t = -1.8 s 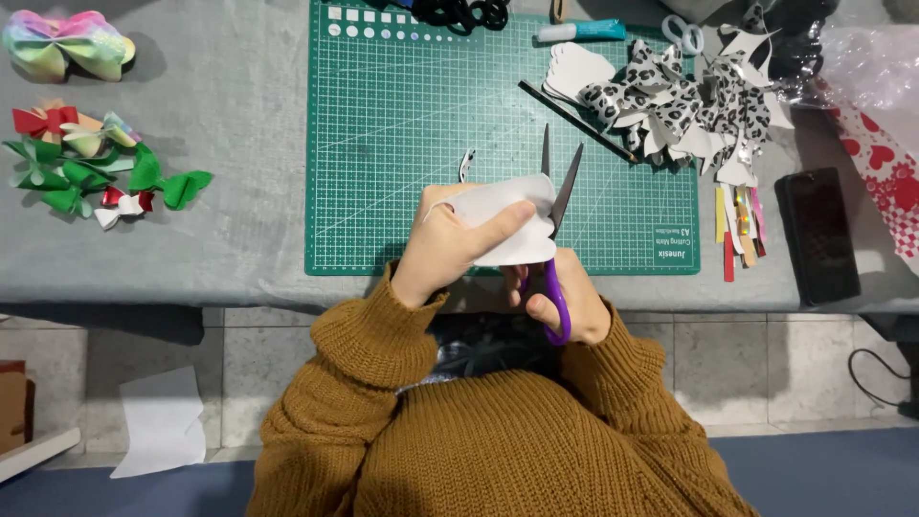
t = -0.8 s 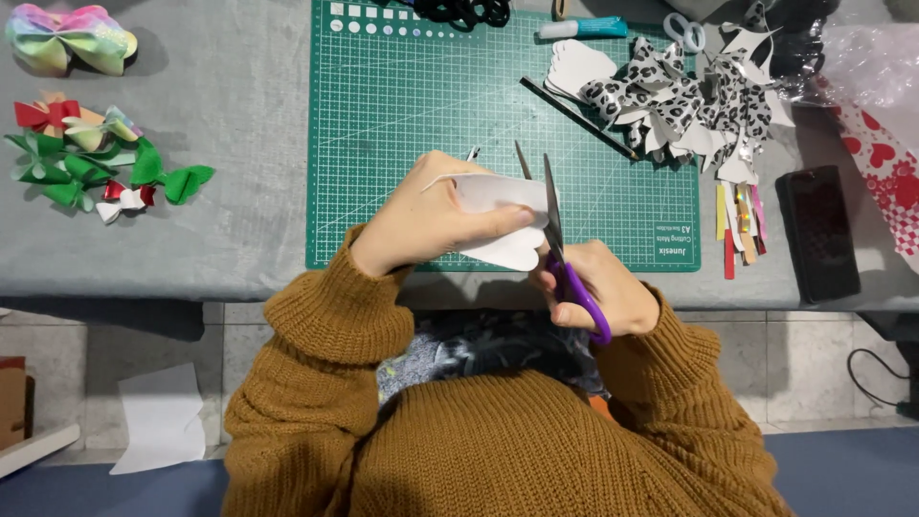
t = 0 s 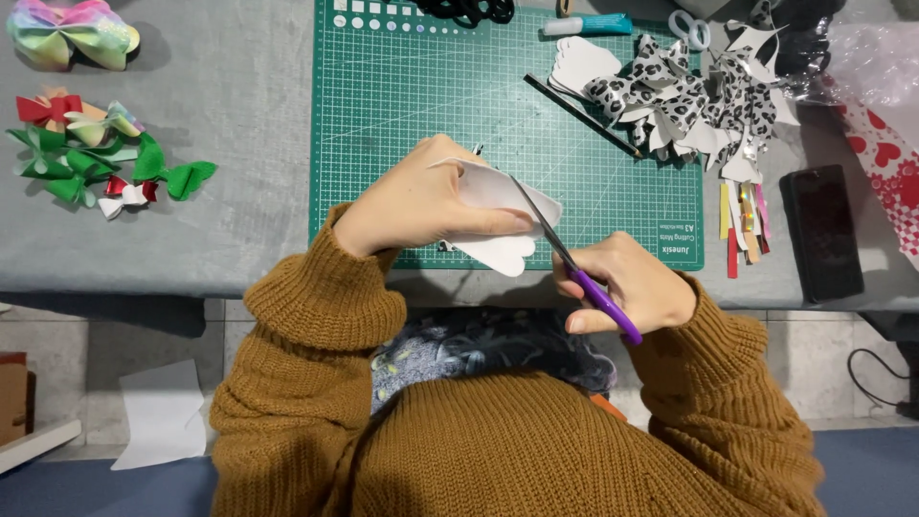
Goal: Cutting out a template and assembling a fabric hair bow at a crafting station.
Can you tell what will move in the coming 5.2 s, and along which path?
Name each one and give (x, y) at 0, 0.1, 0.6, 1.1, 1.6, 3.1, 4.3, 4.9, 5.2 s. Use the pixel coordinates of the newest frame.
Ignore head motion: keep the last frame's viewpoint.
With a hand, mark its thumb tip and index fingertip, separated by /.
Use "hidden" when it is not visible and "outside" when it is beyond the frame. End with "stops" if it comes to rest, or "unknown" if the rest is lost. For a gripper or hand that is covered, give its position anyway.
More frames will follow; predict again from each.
purple-handled scissors: (567, 260) (567, 260) (558, 250) (548, 230) (548, 229) (555, 246) (562, 248) (551, 228) (537, 233)
white scalloped bow piece: (503, 215) (503, 215) (510, 226) (529, 231) (533, 233) (508, 229) (500, 226) (507, 181) (490, 187)
left hand: (521, 233)/(525, 210) (520, 234)/(524, 209) (529, 218)/(528, 212) (530, 205)/(526, 201) (531, 208)/(525, 207) (528, 207)/(523, 205) (522, 205)/(526, 201) (431, 188)/(486, 177) (515, 201)/(515, 190)
right hand: (566, 331)/(590, 295) (565, 330)/(590, 296) (548, 313)/(553, 289) (526, 294)/(509, 225) (529, 294)/(504, 230) (540, 310)/(545, 297) (553, 314)/(561, 303) (515, 271)/(527, 268) (494, 279)/(516, 275)

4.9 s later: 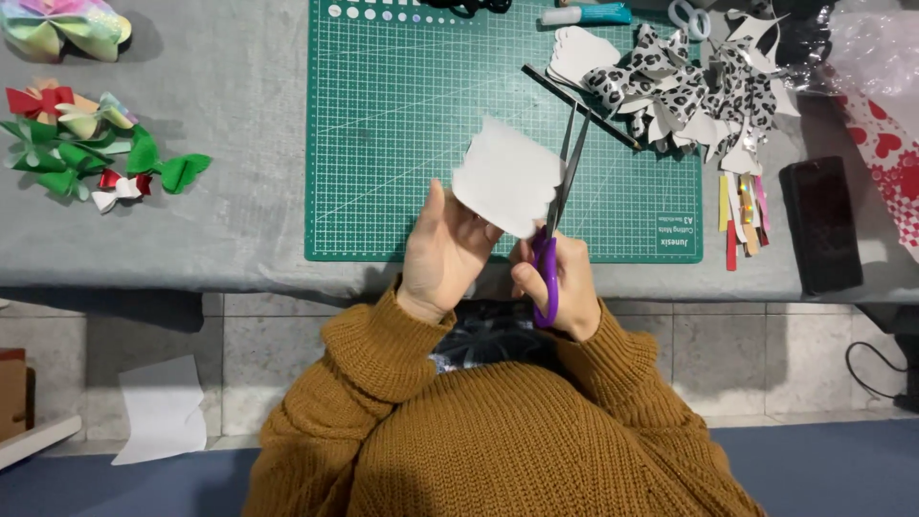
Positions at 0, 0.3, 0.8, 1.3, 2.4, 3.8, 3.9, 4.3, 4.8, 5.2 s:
purple-handled scissors: (551, 224) (538, 230) (540, 225) (545, 236) (548, 249) (542, 249) stops
white scalloped bow piece: (507, 177) (490, 183) (489, 172) (487, 169) (485, 172) (495, 180) (496, 180) (494, 181) (500, 185) (499, 188)
left hand: (430, 183)/(486, 173) (516, 197)/(515, 186) (524, 191)/(521, 182) (520, 194)/(517, 187) (517, 205)/(515, 193) (524, 207)/(513, 200) (524, 208)/(513, 203) (523, 209)/(513, 204) (522, 199)/(514, 194) (523, 198)/(512, 199)
right hand: (515, 268)/(527, 265) (494, 276)/(516, 272) (502, 278)/(516, 264) (517, 294)/(538, 281) (523, 309)/(547, 293) (511, 307)/(528, 282) (513, 304)/(530, 284) (508, 301)/(531, 287) (508, 299)/(529, 280) (508, 292)/(535, 288)

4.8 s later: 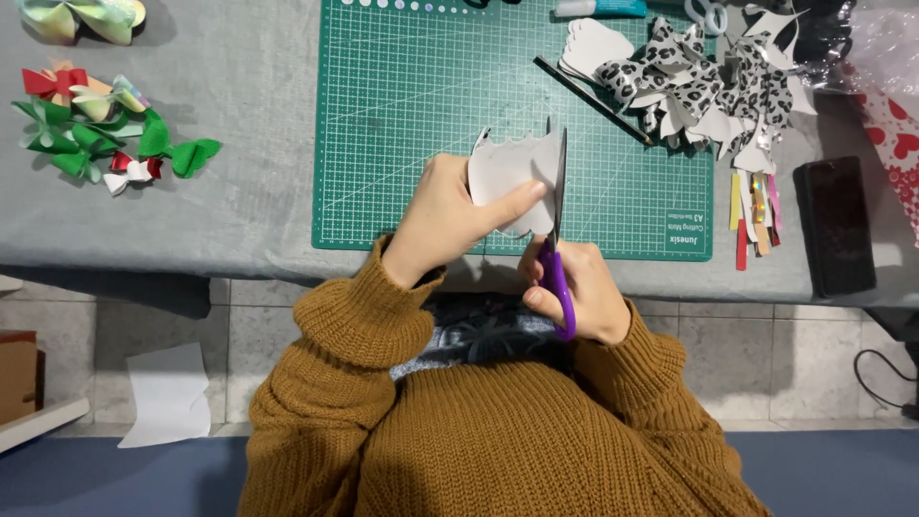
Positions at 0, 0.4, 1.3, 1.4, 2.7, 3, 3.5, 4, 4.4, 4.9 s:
white scalloped bow piece: (514, 181) (513, 184) (516, 196) (516, 195) (506, 172) (509, 192) (507, 183) (501, 182) (501, 166) (503, 167)
left hand: (536, 195)/(527, 190) (537, 195)/(526, 195) (538, 197)/(528, 201) (538, 195)/(527, 201) (502, 180)/(510, 166) (530, 201)/(531, 196) (525, 197)/(526, 192) (521, 204)/(513, 205) (517, 193)/(517, 176) (532, 198)/(539, 177)
right hand: (518, 297)/(539, 279) (518, 289)/(545, 287) (523, 283)/(542, 282) (521, 282)/(540, 282) (515, 280)/(532, 273) (508, 274)/(523, 269) (519, 275)/(530, 261) (533, 298)/(554, 284) (529, 295)/(553, 287) (517, 284)/(538, 277)

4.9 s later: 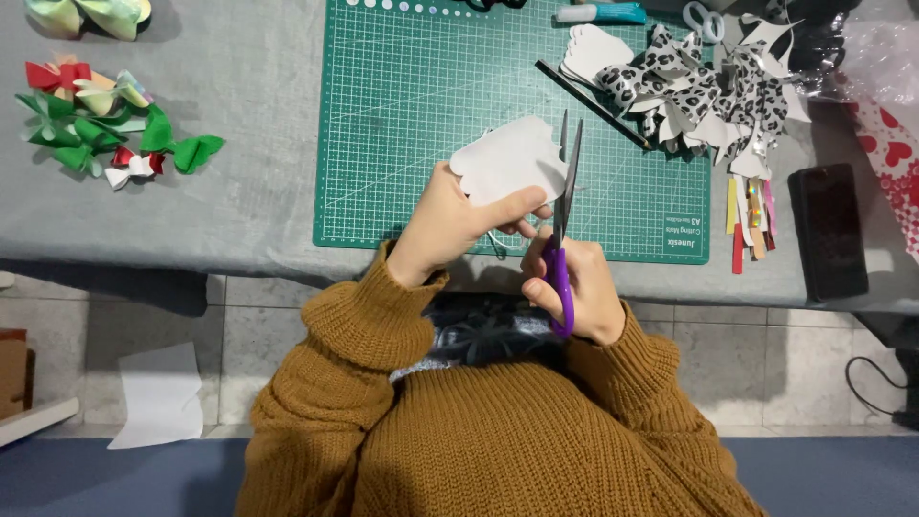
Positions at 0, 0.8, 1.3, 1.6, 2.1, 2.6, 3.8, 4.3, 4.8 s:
purple-handled scissors: (559, 236) (569, 243) (587, 251) (587, 255) (587, 255) (567, 232) (561, 231) (563, 233) (566, 243)
white scalloped bow piece: (508, 165) (519, 170) (530, 177) (530, 180) (526, 186) (530, 202) (519, 194) stops
left hand: (537, 196)/(545, 176) (539, 204)/(539, 201) (538, 216)/(536, 207) (537, 223)/(538, 211) (532, 215)/(528, 202) (547, 210)/(542, 199) (537, 205)/(528, 203) (534, 202)/(528, 203) (529, 208)/(516, 211)
right hand: (521, 282)/(541, 276) (545, 302)/(563, 279) (571, 316)/(602, 289) (580, 322)/(612, 293) (584, 324)/(616, 294) (553, 302)/(545, 277) (535, 294)/(539, 277) (535, 301)/(546, 280) (544, 312)/(561, 287)

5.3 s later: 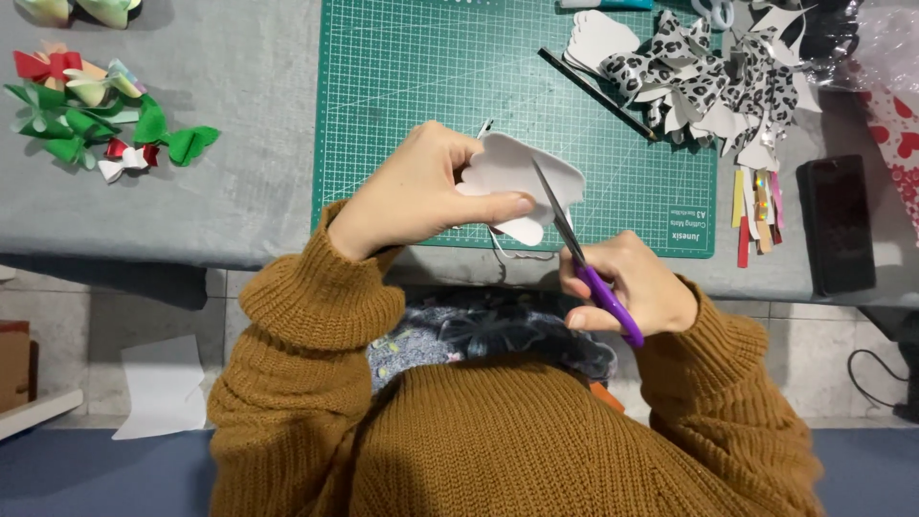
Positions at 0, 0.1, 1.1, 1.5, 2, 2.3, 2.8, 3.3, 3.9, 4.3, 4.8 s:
purple-handled scissors: (577, 254) (577, 254) (570, 223) (570, 222) (569, 228) (568, 233) (570, 232) (574, 232) (586, 248) (584, 249) (570, 233)
white scalloped bow piece: (518, 185) (520, 185) (542, 201) (544, 206) (530, 201) (525, 192) (524, 190) (524, 190) (526, 193) (524, 193) (532, 209)
left hand: (522, 207)/(514, 194) (521, 207)/(514, 197) (554, 197)/(547, 193) (555, 199)/(545, 188) (547, 197)/(542, 189) (543, 190)/(545, 172) (544, 195)/(528, 210) (546, 201)/(548, 185) (542, 209)/(532, 203) (540, 209)/(534, 199) (555, 201)/(555, 192)
right hand: (566, 324)/(597, 295) (567, 326)/(600, 296) (549, 291)/(527, 246) (546, 288)/(528, 217) (546, 288)/(547, 277) (545, 292)/(552, 283) (546, 293)/(561, 284) (554, 302)/(565, 273) (568, 314)/(601, 285) (569, 314)/(603, 287) (548, 303)/(546, 271)

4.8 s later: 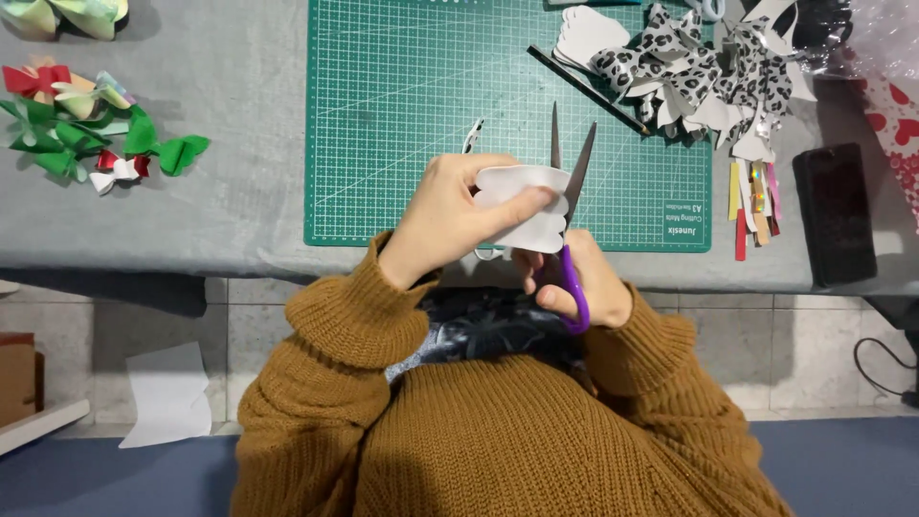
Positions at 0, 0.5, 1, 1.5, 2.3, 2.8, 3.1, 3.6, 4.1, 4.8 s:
purple-handled scissors: (561, 230) (564, 213) (561, 216) (557, 222) (566, 230) (577, 237) (582, 237) (609, 191) (602, 175) (602, 175)
white scalloped bow piece: (521, 207) (550, 213) (547, 215) (538, 216) (519, 221) (513, 226) (512, 224) (466, 192) (448, 179) (438, 165)
long thin white offcut strip: (488, 254) hidden hidden hidden hidden hidden hidden (537, 213) (538, 211) hidden
left hand: (544, 198)/(544, 190) (548, 189)/(551, 179) (542, 192)/(544, 183) (545, 181)/(547, 174) (543, 190)/(539, 185) (539, 198)/(538, 187) (540, 196)/(539, 188) (458, 163)/(465, 156) (434, 157)/(437, 145) (416, 147)/(417, 129)
right hand: (541, 300)/(539, 269) (543, 281)/(506, 218) (540, 276)/(507, 225) (529, 282)/(516, 224) (542, 297)/(560, 276) (560, 306)/(590, 282) (569, 304)/(599, 281) (610, 233)/(619, 186) (560, 213)/(587, 150) (416, 379)/(376, 358)

